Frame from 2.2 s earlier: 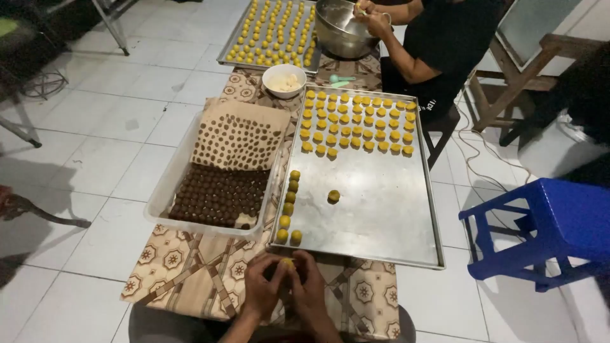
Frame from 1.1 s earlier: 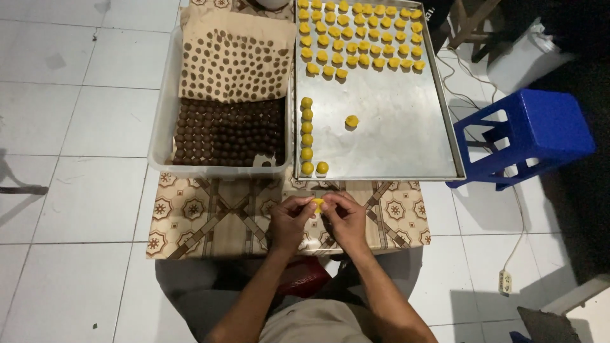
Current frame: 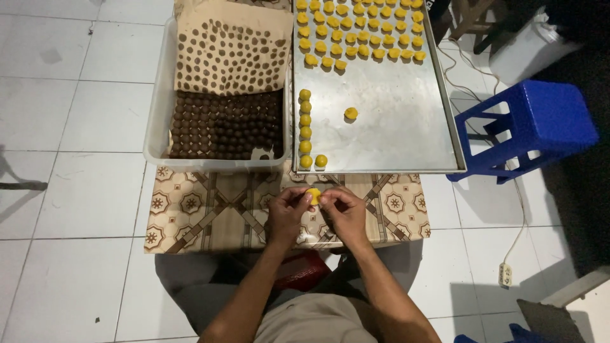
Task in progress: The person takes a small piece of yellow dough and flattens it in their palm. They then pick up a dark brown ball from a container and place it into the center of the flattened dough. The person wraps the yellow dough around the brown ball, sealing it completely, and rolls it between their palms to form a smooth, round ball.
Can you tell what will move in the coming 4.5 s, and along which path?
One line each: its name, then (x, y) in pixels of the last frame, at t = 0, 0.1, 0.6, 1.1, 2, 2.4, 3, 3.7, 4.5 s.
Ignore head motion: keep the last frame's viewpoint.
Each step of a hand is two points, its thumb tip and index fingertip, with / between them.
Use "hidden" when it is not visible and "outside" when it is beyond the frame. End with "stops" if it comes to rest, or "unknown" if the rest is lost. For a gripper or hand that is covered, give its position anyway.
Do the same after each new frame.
right hand: (316, 198)/(319, 197) (320, 195)/(322, 192) (321, 200)/(331, 186) (322, 197)/(327, 186) (324, 195)/(329, 186) (324, 196)/(329, 188) stops

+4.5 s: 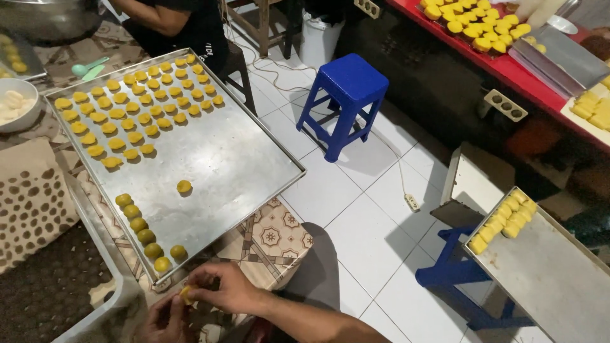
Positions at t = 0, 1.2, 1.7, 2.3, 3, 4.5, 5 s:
small piece of yellow dough: (187, 293) (189, 290) (190, 292) (199, 296) outside outside outside
left hand: (177, 294)/(178, 292) (177, 294)/(178, 294) (176, 296)/(178, 293) (148, 305)/(174, 278) outside/(159, 287) outside/(167, 300) outside/(167, 304)
right hand: (187, 293)/(187, 285) (187, 293)/(190, 279) (185, 300)/(187, 283) (197, 301)/(202, 280) outside outside/(180, 316) outside/(179, 307)

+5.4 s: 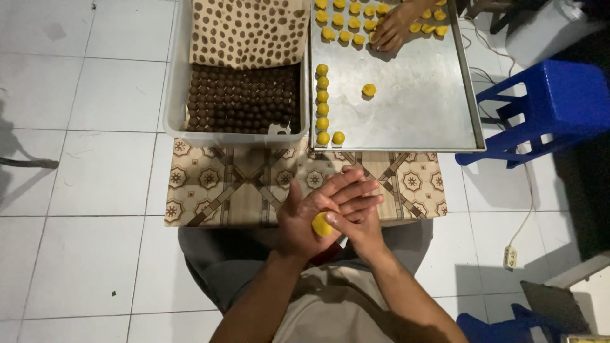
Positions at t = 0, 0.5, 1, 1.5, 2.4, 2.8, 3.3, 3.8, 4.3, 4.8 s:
small piece of yellow dough: (323, 224) (323, 224) (319, 222) (320, 227) (319, 227) (319, 226) (320, 227) (321, 231) (318, 232) (319, 238)
left hand: (288, 184)/(359, 174) (286, 184)/(358, 173) (280, 185)/(353, 171) (282, 188)/(354, 175) (275, 192)/(354, 175) (272, 192)/(353, 176) (277, 192)/(356, 183) (284, 196)/(361, 192) (280, 203)/(353, 195) (279, 205)/(354, 190)
right hand: (326, 213)/(343, 170) (320, 217)/(340, 171) (322, 223)/(330, 188) (324, 224)/(352, 169) (323, 223)/(360, 165) (325, 221)/(363, 165) (318, 226)/(363, 170) (323, 228)/(356, 170) (321, 232)/(355, 172) (322, 235)/(345, 175)

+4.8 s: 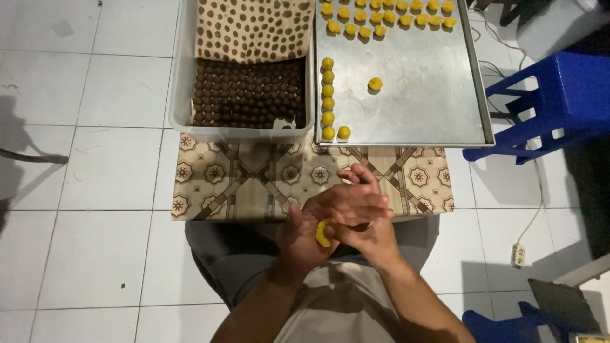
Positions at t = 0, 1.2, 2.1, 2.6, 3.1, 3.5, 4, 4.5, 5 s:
left hand: (286, 200)/(361, 185) (283, 207)/(357, 190) (275, 206)/(342, 186) (286, 206)/(350, 186) (279, 204)/(350, 210) (278, 203)/(354, 185) (279, 208)/(356, 190) (281, 207)/(359, 186) (278, 207)/(355, 191)
right hand: (328, 230)/(352, 171) (334, 229)/(358, 168) (329, 230)/(354, 163) (328, 223)/(357, 161) (322, 230)/(360, 159) (324, 228)/(359, 159) (326, 235)/(363, 164) (332, 235)/(370, 163) (324, 239)/(361, 168)

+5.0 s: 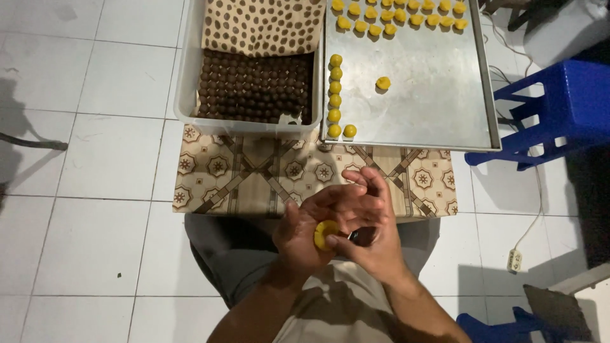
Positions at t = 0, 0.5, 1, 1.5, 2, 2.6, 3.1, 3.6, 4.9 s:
right hand: (328, 238)/(368, 167) (326, 234)/(361, 167) (325, 236)/(363, 166) (334, 234)/(367, 163) (327, 240)/(358, 167) (322, 231)/(353, 165) (326, 231)/(359, 168) (324, 227)/(344, 173) (316, 235)/(340, 175)

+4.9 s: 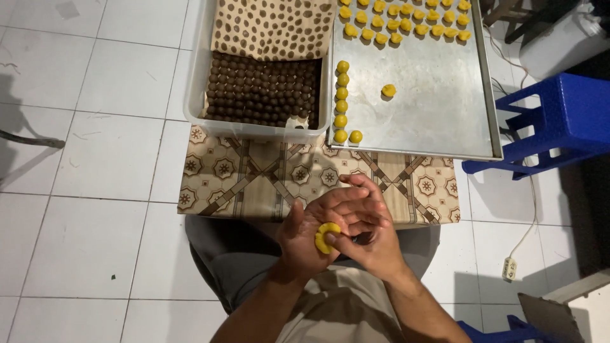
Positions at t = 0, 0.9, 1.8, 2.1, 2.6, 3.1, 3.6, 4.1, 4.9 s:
small piece of yellow dough: (328, 238) (310, 226) (284, 221) (286, 217) (276, 204) (278, 199) stops
left hand: (293, 202)/(366, 192) (272, 190)/(345, 176) (247, 188)/(310, 169) (251, 181)/(314, 164) (246, 172)/(292, 158) (250, 168)/(298, 154) (255, 166)/(298, 152) (257, 166)/(300, 153) (260, 167)/(301, 153)
right hand: (326, 239)/(350, 180) (312, 225)/(331, 169) (288, 220)/(307, 163) (294, 216)/(314, 163) (356, 167)/(344, 170) (328, 136)/(324, 136) (307, 118)/(299, 107) (301, 119)/(294, 112) (307, 124)/(304, 112)

